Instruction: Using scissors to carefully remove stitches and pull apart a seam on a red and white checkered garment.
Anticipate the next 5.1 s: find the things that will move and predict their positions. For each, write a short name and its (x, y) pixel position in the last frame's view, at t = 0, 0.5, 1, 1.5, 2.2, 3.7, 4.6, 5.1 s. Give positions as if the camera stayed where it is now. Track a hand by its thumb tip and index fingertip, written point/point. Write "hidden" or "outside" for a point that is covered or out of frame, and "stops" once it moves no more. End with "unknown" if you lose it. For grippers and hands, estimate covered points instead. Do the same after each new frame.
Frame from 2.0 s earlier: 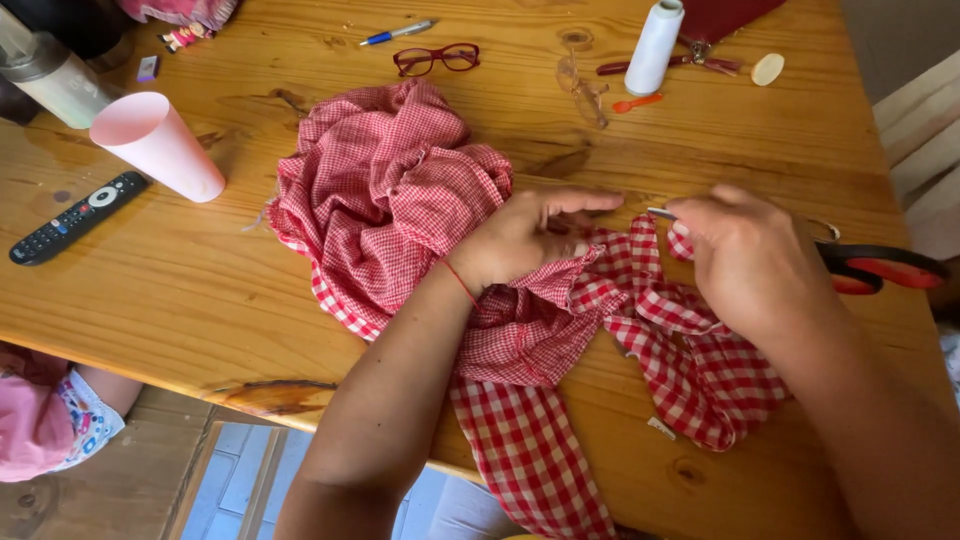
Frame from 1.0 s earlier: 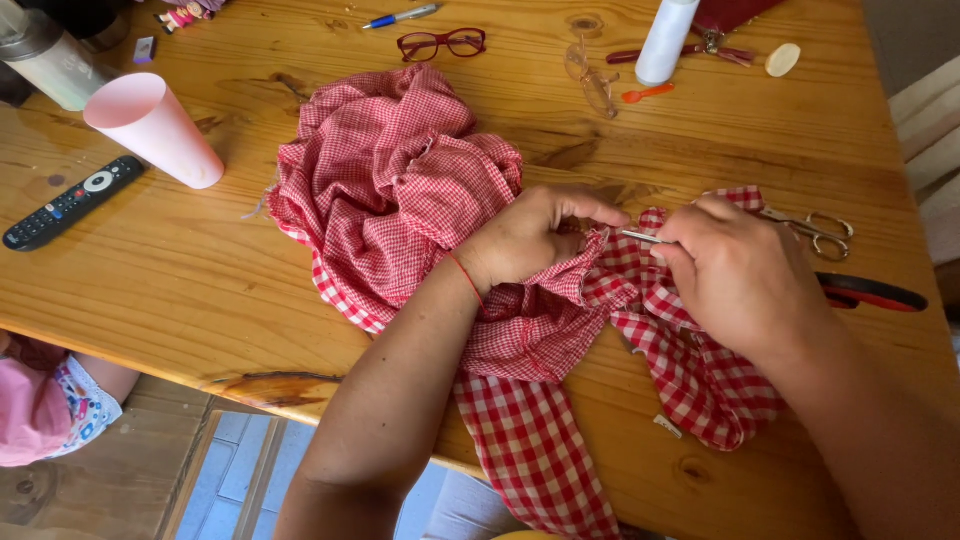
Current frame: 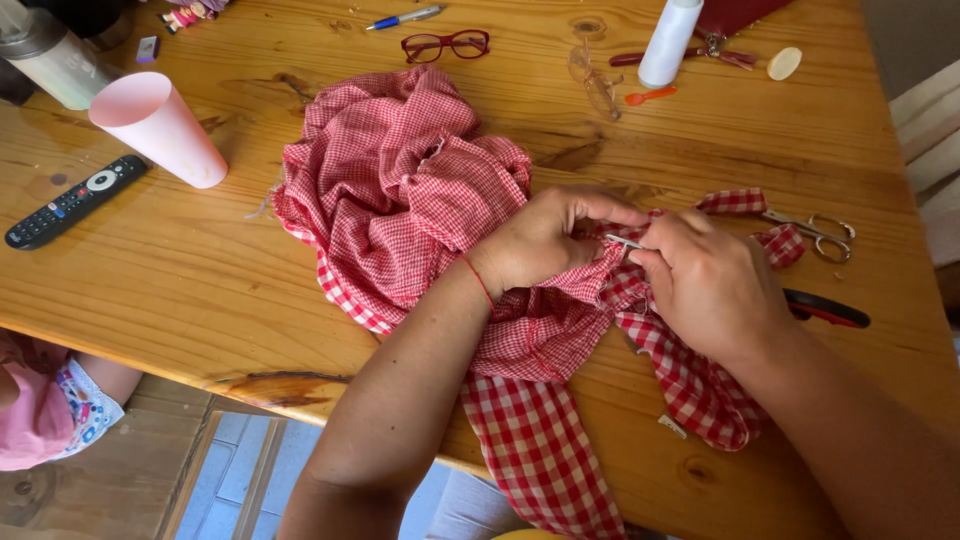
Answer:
red and white checkered garment: (537, 321) (540, 320) (542, 313) (531, 283) (539, 263) (583, 318) (585, 322) (584, 326)
scissors with red and black handles: (765, 291) (752, 283) (744, 299) (798, 267) (773, 259) (736, 304) (734, 303) (740, 296)
left hand: (612, 252)/(653, 218) (631, 268)/(648, 240) (589, 167)/(626, 148) (513, 212)/(484, 209) (486, 140)/(502, 137) (646, 223)/(643, 220) (658, 233)/(647, 226) (626, 234)/(627, 240)
right hand: (640, 250)/(653, 251) (642, 245)/(645, 242) (607, 295)/(645, 281) (750, 194)/(743, 185) (713, 213)/(703, 204) (651, 228)/(650, 222) (655, 223)/(655, 220) (671, 204)/(674, 202)

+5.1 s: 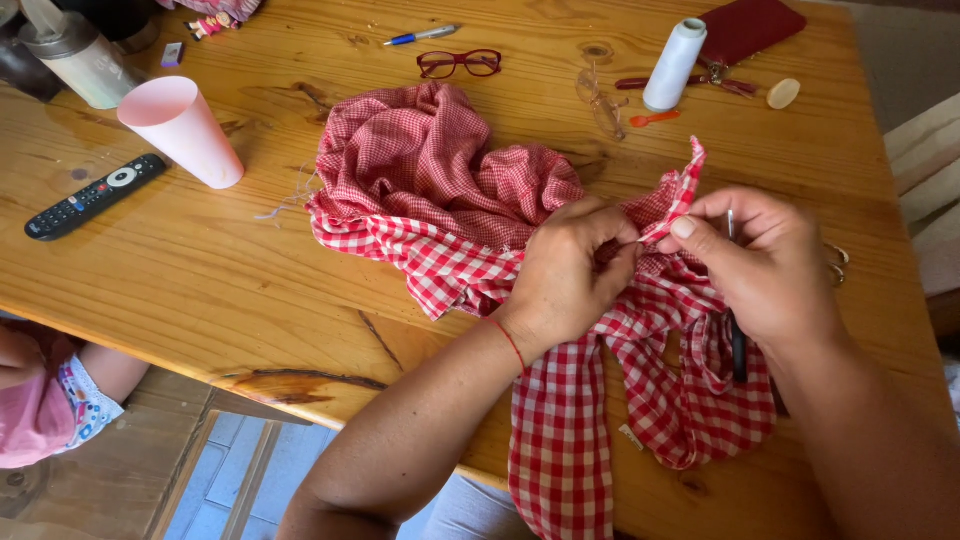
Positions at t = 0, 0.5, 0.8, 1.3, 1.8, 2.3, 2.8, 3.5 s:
red and white checkered garment: (585, 336) (580, 333) (532, 269) (572, 313) (576, 316) stops
scissors with red and black handles: (737, 312) (740, 307) (754, 291) (755, 298) (748, 297) (758, 291) (752, 295) (750, 294)
left hand: (629, 249)/(630, 254) (627, 226)/(628, 243) (647, 296)/(680, 271) (665, 237)/(648, 241) (655, 235)/(638, 236) (636, 238)/(641, 233) (645, 247)/(619, 242) (651, 253)/(616, 259)
right hand: (672, 222)/(675, 219) (689, 211)/(693, 207) (738, 205)/(748, 206) (737, 246)/(725, 210) (682, 242)/(685, 222) (704, 229)/(719, 201) (683, 245)/(704, 217) (679, 247)/(685, 225)

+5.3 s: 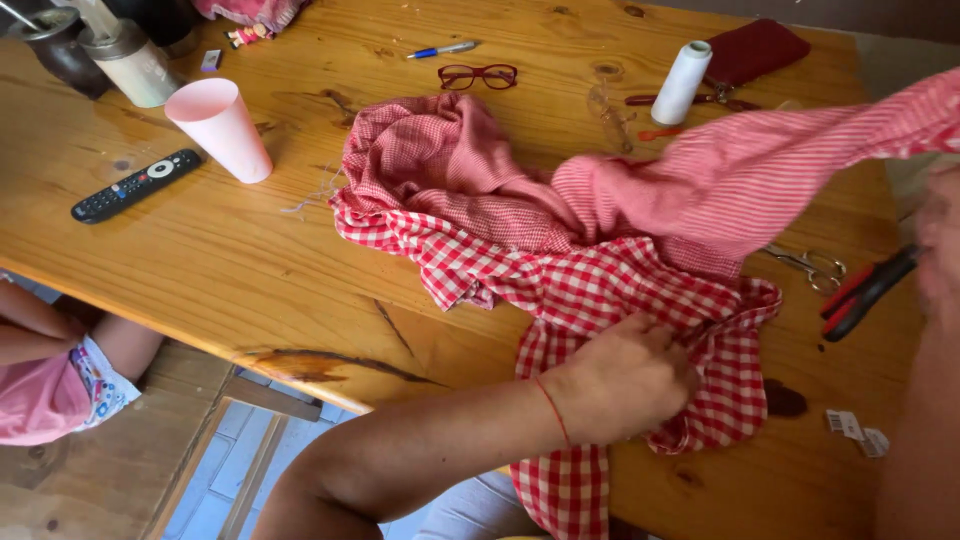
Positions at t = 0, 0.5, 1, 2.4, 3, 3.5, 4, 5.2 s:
red and white checkered garment: (578, 262) (569, 271) (511, 273) (518, 274) (528, 303) (512, 286) (507, 283) (510, 306)
scissors with red and black handles: (893, 273) (885, 306) hidden hidden (710, 329) (678, 314) (695, 296) (643, 259)
left hand: (672, 383)/(684, 370) (592, 342)/(602, 333) (282, 198)/(286, 196) (496, 234)/(511, 235) (546, 260)/(550, 273) (477, 277)/(511, 272) (460, 282)/(434, 271) (476, 295)/(482, 303)
right hand: (930, 172)/(930, 171) (911, 191)/(906, 181) (806, 269)/(800, 253) unknown

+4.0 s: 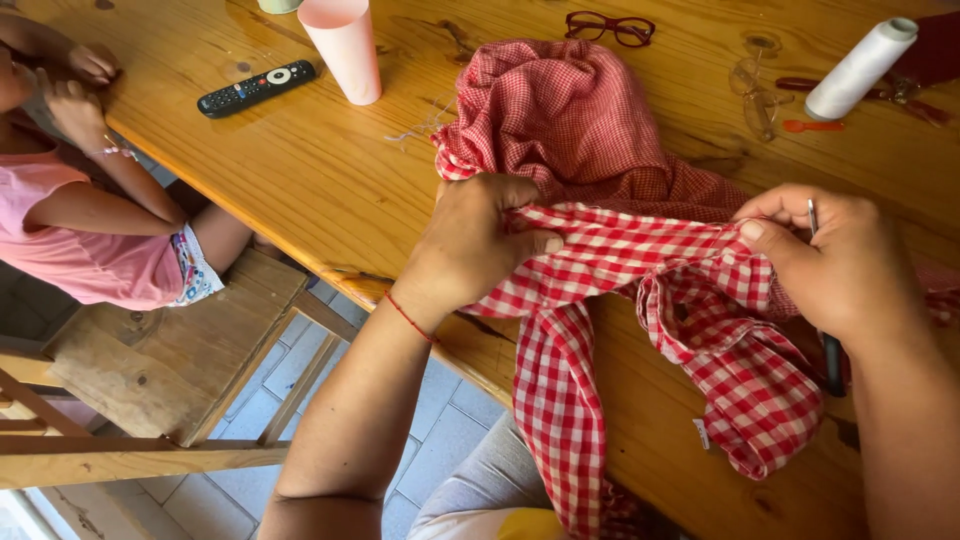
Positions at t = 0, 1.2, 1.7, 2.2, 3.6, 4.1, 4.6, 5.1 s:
red and white checkered garment: (607, 255) (617, 279) (608, 278) (604, 281) (613, 270) (594, 231) (623, 235) (663, 211)
scissors with red and black handles: (825, 315) (795, 260) (804, 256) (798, 259) (866, 283) (815, 293) (862, 241) outside
left hand: (561, 244)/(536, 227) (582, 261)/(592, 270) (571, 255)/(576, 267) (570, 271)/(580, 271) (570, 259)/(570, 254) (689, 326)/(689, 237) (443, 79)/(459, 76) (431, 56)/(432, 95)
right hand: (750, 228)/(739, 223) (688, 249)/(689, 264) (701, 266)/(684, 287) (706, 271)/(685, 286) (801, 198)/(794, 192) (715, 256)/(712, 245) (819, 230)/(808, 231) outside

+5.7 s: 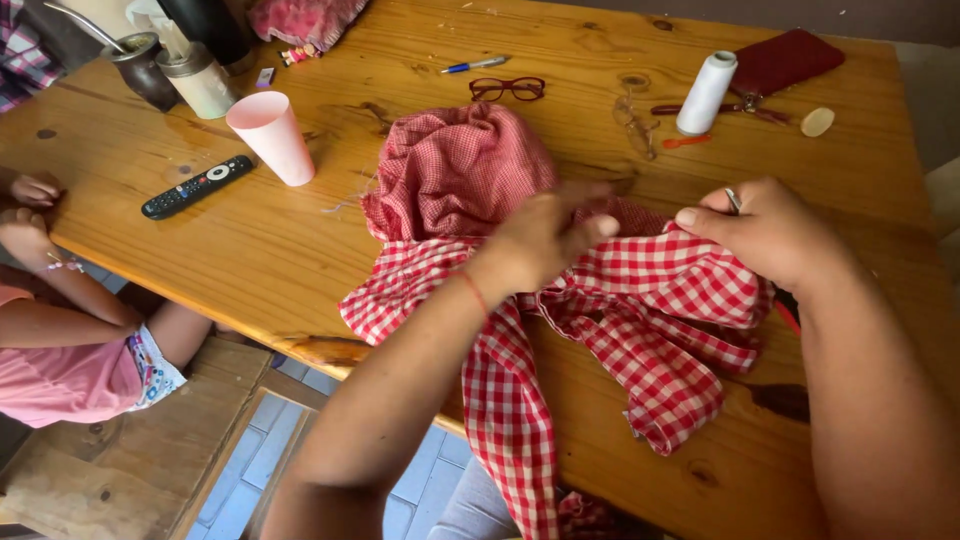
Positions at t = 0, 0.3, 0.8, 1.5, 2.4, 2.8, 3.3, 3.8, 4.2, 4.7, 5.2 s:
red and white checkered garment: (562, 288) (566, 299) (570, 293) (573, 299) (571, 299) (562, 287) (575, 288) (522, 266) (516, 264) stops
scissors with red and black handles: (768, 278) (750, 265) (786, 257) (894, 210) (792, 178) (765, 197) (729, 221) (690, 247) stops
left hand: (608, 225)/(603, 191) (633, 254)/(606, 273) (590, 234)/(590, 254) (568, 224)/(581, 245) (680, 217)/(681, 186) (563, 182)/(562, 186) (605, 200)/(603, 189) (630, 225)/(639, 201) (627, 225)/(627, 222) (630, 238)/(627, 235) (629, 239)/(629, 233)
right hand: (681, 216)/(682, 243) (671, 241)/(686, 265) (709, 262)/(723, 277) (881, 158)/(866, 168) (724, 155)/(750, 154) (713, 239)/(716, 183) (650, 221)/(645, 224) (631, 214)/(612, 187) (641, 225)/(638, 219) (649, 226)/(646, 230) (640, 219)/(636, 229)

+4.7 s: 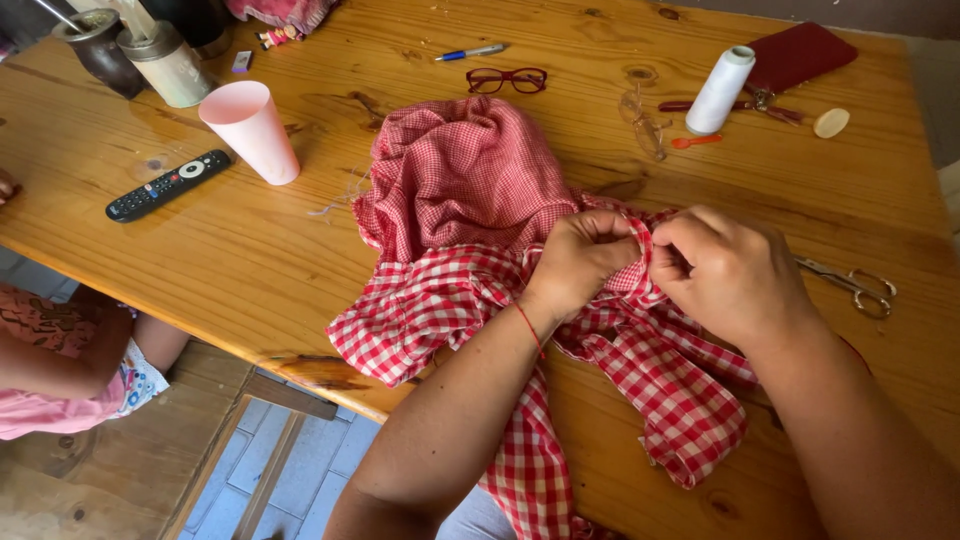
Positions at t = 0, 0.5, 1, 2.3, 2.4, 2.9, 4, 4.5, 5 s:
left hand: (643, 248)/(641, 246) (642, 249)/(642, 244) (637, 256)/(641, 256) (655, 242)/(656, 233) (645, 231)/(652, 224) (642, 224)/(645, 224) (640, 222)/(640, 215) (621, 213)/(619, 204) (622, 215)/(623, 209)
right hand: (668, 239)/(666, 245) (660, 233)/(656, 244) (664, 243)/(654, 251) (681, 238)/(669, 230) (692, 229)/(676, 208) (682, 225)/(686, 210) (680, 217)/(680, 206) (704, 204)/(713, 197) (674, 232)/(663, 222)

